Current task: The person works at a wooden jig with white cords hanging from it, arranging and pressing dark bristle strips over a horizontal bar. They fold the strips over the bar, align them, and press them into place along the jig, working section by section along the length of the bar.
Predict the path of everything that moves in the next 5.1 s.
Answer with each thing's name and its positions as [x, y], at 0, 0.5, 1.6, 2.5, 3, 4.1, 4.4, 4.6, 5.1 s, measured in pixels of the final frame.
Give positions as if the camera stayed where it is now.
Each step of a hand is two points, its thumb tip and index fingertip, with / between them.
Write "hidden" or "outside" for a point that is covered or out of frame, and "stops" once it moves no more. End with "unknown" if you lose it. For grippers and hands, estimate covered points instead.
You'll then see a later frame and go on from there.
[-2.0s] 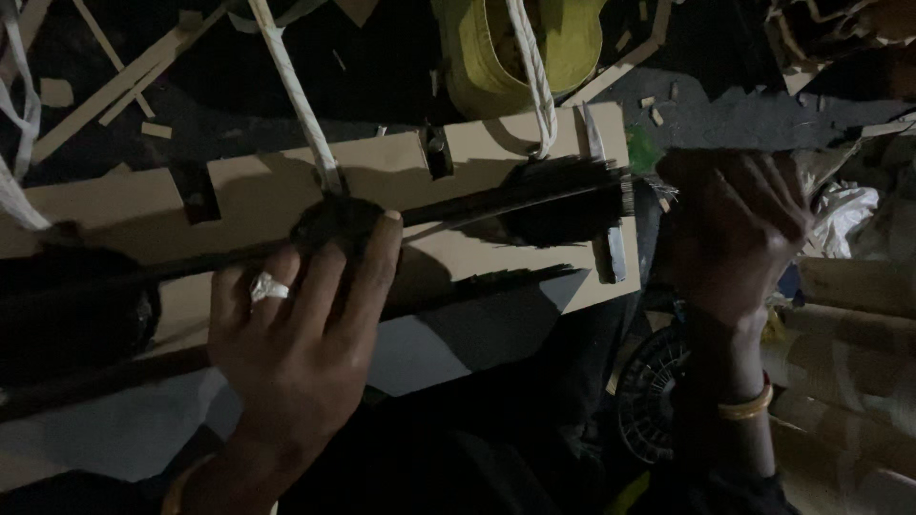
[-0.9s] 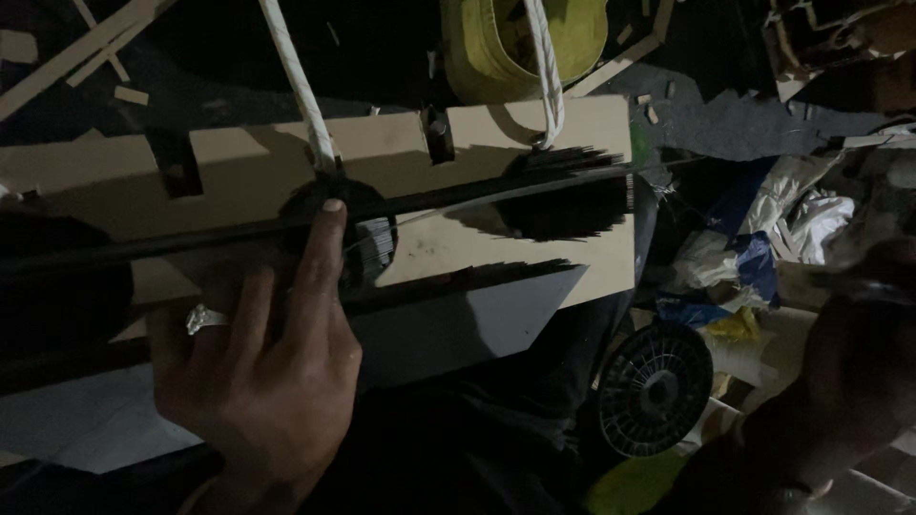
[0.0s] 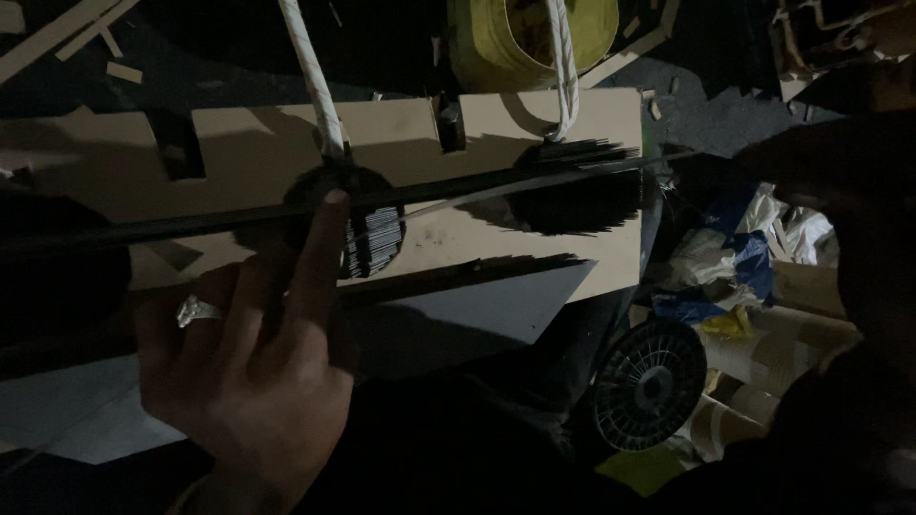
thin metal knife blade: hidden hidden [696, 222] [618, 204] stops
gray tapered metal strip: [343, 229] [345, 228] [373, 230] [348, 215] [352, 210] [344, 219] [347, 209] [336, 210] [332, 206]
left hand: [322, 258]/[321, 206] [345, 220]/[374, 177] [403, 223]/[422, 179] [342, 213]/[335, 197] [345, 210]/[331, 193] [332, 213]/[323, 206] [311, 216]/[315, 199] [203, 242]/[186, 219] [136, 232]/[127, 238]
right hand: [802, 179]/[769, 162] [804, 246]/[761, 222] [725, 280]/[718, 266] [657, 172]/[660, 155] [646, 166]/[652, 156] [649, 180]/[655, 182] [638, 175]/[644, 181] [621, 183]/[626, 187] [588, 176]/[587, 188]

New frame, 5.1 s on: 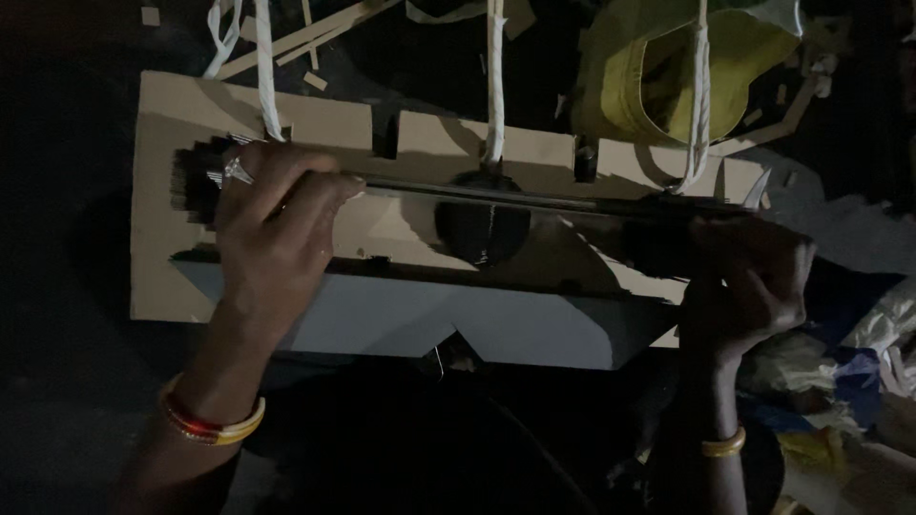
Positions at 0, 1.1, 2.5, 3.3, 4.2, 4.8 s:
gray tapered metal strip: hidden hidden hidden [484, 307] [472, 209] [482, 205]
stack of gray notched metal sheets: [448, 305] [441, 315] [445, 316] [456, 319] [429, 291] [429, 291]
left hand: [353, 184]/[350, 186] [440, 370]/[422, 273] [430, 369]/[426, 273] [456, 364]/[448, 298] [171, 136]/[166, 137] [149, 143]/[154, 146]
right hand: [706, 227]/[703, 238] [477, 360]/[504, 283] [471, 353]/[502, 283] [554, 353]/[567, 321] [565, 270]/[571, 244] [564, 253]/[569, 229]

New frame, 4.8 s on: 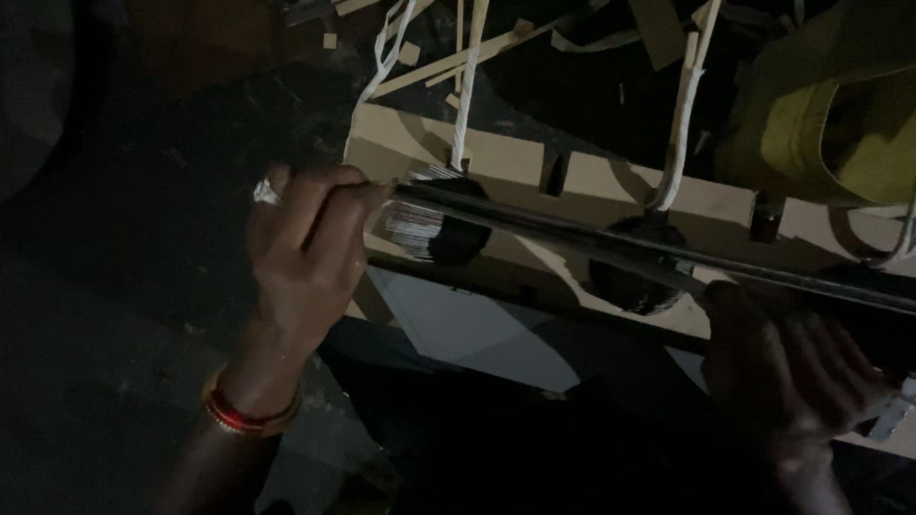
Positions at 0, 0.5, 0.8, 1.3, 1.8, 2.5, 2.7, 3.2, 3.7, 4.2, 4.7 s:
gray tapered metal strip: [658, 267] [662, 275] [661, 268] [667, 270] [660, 262] [643, 264] [643, 265] [641, 261] [644, 261] [645, 261] [643, 270]
left hand: [376, 182]/[381, 186] [380, 187]/[380, 191] [391, 185]/[389, 184] [373, 183]/[375, 187] [351, 201]/[332, 193] [389, 202]/[385, 203] [388, 202]/[384, 202] [390, 205]/[384, 207] stops
right hand: [727, 321]/[738, 297] [738, 318]/[746, 293] [738, 316]/[746, 291] [723, 302]/[728, 275] [745, 315]/[754, 317] [716, 311]/[723, 307] [708, 300]/[718, 290] [698, 300]/[712, 283] [709, 295]/[726, 270] [703, 300]/[719, 273] [711, 301]/[703, 281]

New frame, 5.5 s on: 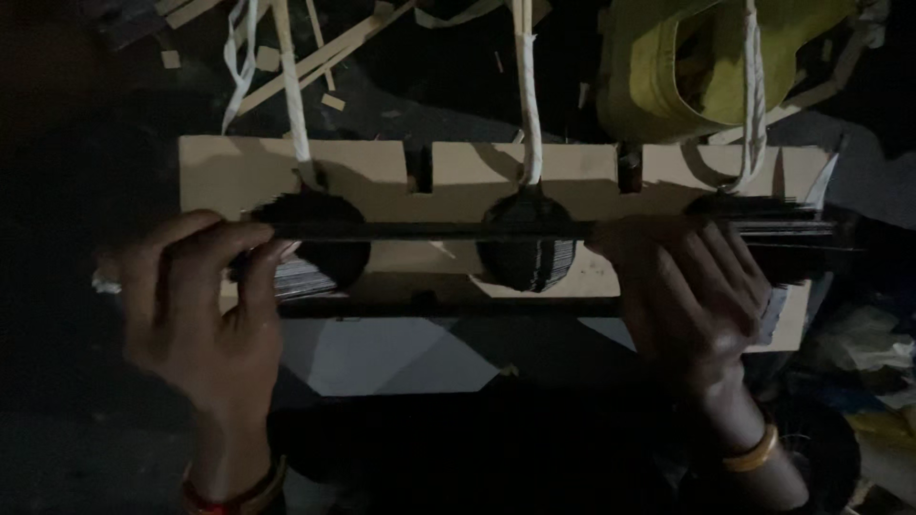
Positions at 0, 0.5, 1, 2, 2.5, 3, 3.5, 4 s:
gray tapered metal strip: [544, 237] [551, 231] [542, 234] [521, 235] [519, 228] hidden hidden hidden
stack of gray notched metal sheets: [508, 343] [508, 343] [508, 343] [508, 343] [508, 343] [508, 343] [516, 360] [512, 372]
left hand: [280, 236]/[254, 236] [286, 247]/[260, 252] [277, 240]/[278, 242] [330, 235]/[332, 237] [359, 246]/[351, 249] [397, 237]/[380, 240] [508, 424]/[491, 325] [494, 420]/[478, 340]
right hand: [621, 243]/[617, 225] [610, 227]/[621, 222] [624, 234]/[619, 230] [638, 237]/[642, 237] [637, 241]/[634, 236] [643, 246]/[664, 209] [579, 402]/[591, 328] [552, 394]/[590, 334]

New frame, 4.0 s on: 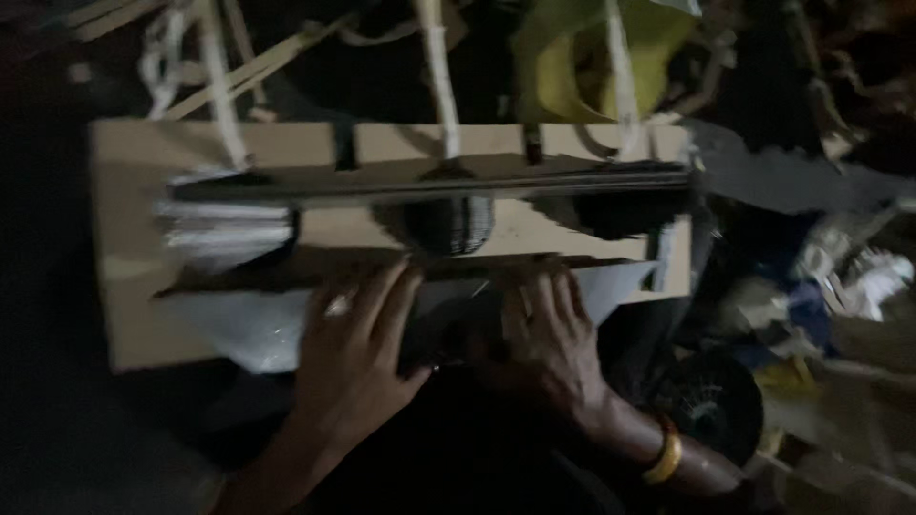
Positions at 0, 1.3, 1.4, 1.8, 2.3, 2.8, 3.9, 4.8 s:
gray tapered metal strip: [444, 308] [423, 295] [422, 305] [449, 225] [453, 209] [455, 211] [447, 199] [443, 207]
stack of gray notched metal sheets: [444, 315] [423, 300] stops
left hand: [430, 362]/[408, 282] [392, 346]/[407, 319] [378, 344]/[400, 317] [416, 268]/[442, 239] [458, 217]/[477, 186] [460, 218]/[488, 190] [462, 215]/[480, 178] [483, 212]/[496, 175]
right hand: [480, 330]/[507, 268] [552, 311]/[542, 295] [588, 315]/[580, 300] [704, 174]/[694, 185] [723, 168]/[713, 175] [720, 168]/[715, 171] [729, 161]/[714, 167] [741, 172]/[727, 169]

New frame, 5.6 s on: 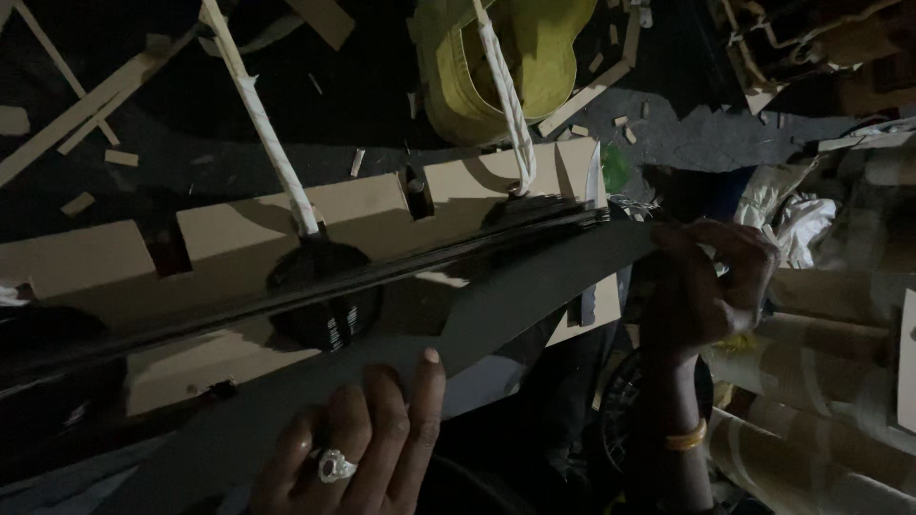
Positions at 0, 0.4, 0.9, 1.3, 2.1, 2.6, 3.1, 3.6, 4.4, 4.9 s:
gray tapered metal strip: [394, 358] [336, 322] [327, 297] [330, 296] [310, 289] [319, 282] [312, 287] hidden hidden hidden
stack of gray notched metal sheets: [358, 401] [358, 401] [358, 401] [358, 401] [358, 401] [358, 401] [358, 401] [334, 413] [338, 406] [342, 398]
left hand: [414, 399]/[419, 361] [379, 353]/[370, 329] [299, 319]/[288, 301] [295, 321]/[285, 298] [141, 340]/[139, 340] [136, 336]/[141, 333] [155, 346]/[134, 371] [323, 481]/[270, 393] [322, 482]/[265, 395] [322, 485]/[272, 389]
right hand: [655, 236]/[665, 233] [691, 225]/[704, 207] [627, 259]/[639, 222] [621, 240]/[626, 221] [585, 236]/[585, 236] [563, 230]/[565, 241] [554, 245]/[551, 239] [372, 454]/[373, 370] [373, 447]/[391, 363] [378, 446]/[393, 357]

